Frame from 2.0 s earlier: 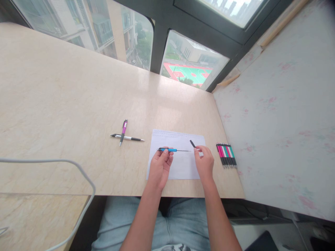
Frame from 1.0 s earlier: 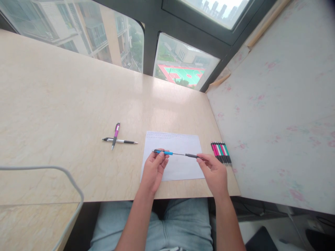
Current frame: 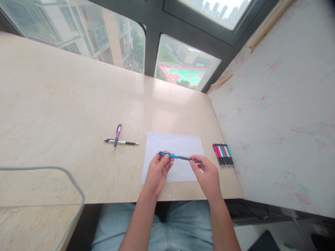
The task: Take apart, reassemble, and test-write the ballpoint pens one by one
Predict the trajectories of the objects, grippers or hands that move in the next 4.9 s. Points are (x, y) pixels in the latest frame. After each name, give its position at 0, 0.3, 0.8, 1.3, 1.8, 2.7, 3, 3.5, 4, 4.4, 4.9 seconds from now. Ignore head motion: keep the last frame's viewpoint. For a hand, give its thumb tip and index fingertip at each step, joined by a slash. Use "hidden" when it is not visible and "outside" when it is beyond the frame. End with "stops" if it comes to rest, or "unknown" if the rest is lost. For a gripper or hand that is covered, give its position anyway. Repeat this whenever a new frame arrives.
black pen grip section: (185, 158) (185, 159) (186, 159) (188, 164) (186, 161) (186, 162) (186, 163) (186, 162) (183, 162) (176, 167) (179, 163)
right hand: (192, 162)/(190, 160) (192, 162)/(189, 160) (192, 163)/(191, 161) (196, 163)/(196, 176) (193, 165)/(191, 167) (193, 161)/(192, 169) (195, 161)/(191, 165) (195, 160)/(190, 170) (190, 161)/(189, 171) (181, 166)/(180, 177) (184, 164)/(182, 171)

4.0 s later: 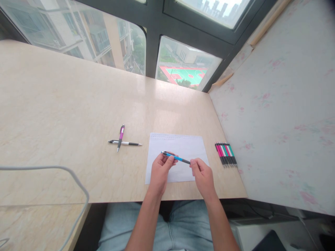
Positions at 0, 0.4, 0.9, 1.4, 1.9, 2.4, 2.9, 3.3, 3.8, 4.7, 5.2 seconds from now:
blue ballpoint pen: (176, 158) (171, 157) (173, 157) (173, 159) (173, 156) (197, 157) (209, 161) (210, 162) (210, 162) (211, 162) (196, 148)
black pen grip section: (186, 162) (179, 166) (181, 163) (182, 163) (180, 166) (191, 162) (200, 166) (201, 166) (202, 165) (202, 165) (187, 151)
left hand: (174, 157)/(174, 156) (170, 155)/(171, 153) (170, 155)/(171, 154) (171, 156)/(171, 155) (178, 160)/(179, 158) (186, 166)/(188, 164) (176, 160)/(178, 160) (176, 159)/(177, 159) (175, 159)/(176, 159) (170, 160)/(173, 158) (169, 159)/(171, 158)
right hand: (192, 161)/(192, 170) (184, 165)/(183, 177) (187, 163)/(185, 170) (188, 163)/(188, 176) (184, 163)/(180, 177) (203, 150)/(199, 151) (225, 151)/(219, 161) (225, 152)/(222, 161) (229, 154)/(223, 163) (230, 153)/(224, 164) (201, 138)/(188, 144)

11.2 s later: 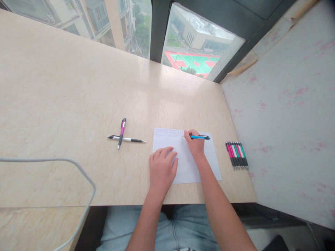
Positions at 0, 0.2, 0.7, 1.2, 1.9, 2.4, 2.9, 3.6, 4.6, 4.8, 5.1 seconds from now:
blue ballpoint pen: (197, 137) (198, 137) (199, 136) (205, 137) (212, 156) (221, 161) (219, 160) (224, 162) (227, 151) stops
left hand: (175, 159)/(177, 156) (175, 159)/(177, 156) (175, 159)/(177, 156) (175, 159)/(177, 156) (175, 160)/(178, 157) (205, 174)/(205, 174) (206, 176)/(205, 172) (197, 172)/(196, 170) (169, 160)/(169, 157) stops
right hand: (187, 132)/(187, 138) (187, 132)/(188, 139) (190, 131)/(190, 139) (196, 129)/(193, 136) (206, 156)/(210, 144) (213, 157)/(213, 147) (222, 158)/(207, 156) (217, 163)/(210, 160) (229, 157)/(228, 157) stops

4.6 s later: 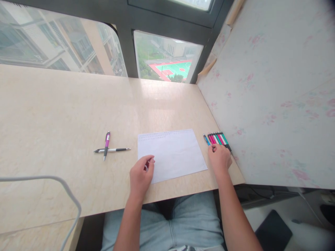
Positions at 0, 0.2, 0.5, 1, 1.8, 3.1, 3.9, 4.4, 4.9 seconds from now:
purple ballpoint pen: (107, 144) (107, 144) (107, 144) (107, 144) (107, 145) (165, 172) (177, 174) (176, 175) (171, 172)
black pen grip section: hidden hidden hidden hidden hidden (176, 170) (184, 169) (186, 171) (181, 170)
left hand: (152, 161)/(154, 159) (153, 161)/(154, 159) (152, 161)/(153, 159) (153, 161)/(154, 159) (111, 154)/(101, 153) (159, 173)/(162, 171) (175, 180)/(177, 175) (173, 177)/(176, 173) (166, 171)/(170, 170)
right hand: (212, 147)/(212, 148) (211, 147)/(211, 147) (213, 147)/(213, 147) (210, 149)/(209, 149) (189, 160)/(186, 160) (182, 164)/(180, 176) (188, 163)/(182, 169) (193, 165)/(186, 170) (184, 168)/(183, 166)

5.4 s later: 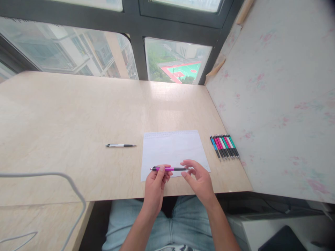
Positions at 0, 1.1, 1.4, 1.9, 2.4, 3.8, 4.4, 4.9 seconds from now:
purple ballpoint pen: (169, 169) (168, 170) (168, 169) (167, 169) (166, 169) (163, 168) (158, 167) (156, 166)
black pen grip section: (181, 169) (180, 170) (180, 169) (180, 169) (179, 169) (186, 167) (190, 163) (191, 147)
left hand: (164, 166)/(169, 167) (163, 167)/(169, 167) (162, 167)/(168, 167) (162, 167)/(168, 167) (161, 167)/(167, 166) (162, 167)/(165, 167) (155, 167)/(158, 166) (153, 166)/(157, 165)
right hand: (184, 171)/(183, 163) (181, 172)/(181, 162) (181, 171)/(180, 170) (180, 172)/(179, 168) (182, 169)/(181, 162) (184, 168)/(184, 167) (188, 166)/(189, 161) (191, 148)/(192, 148)

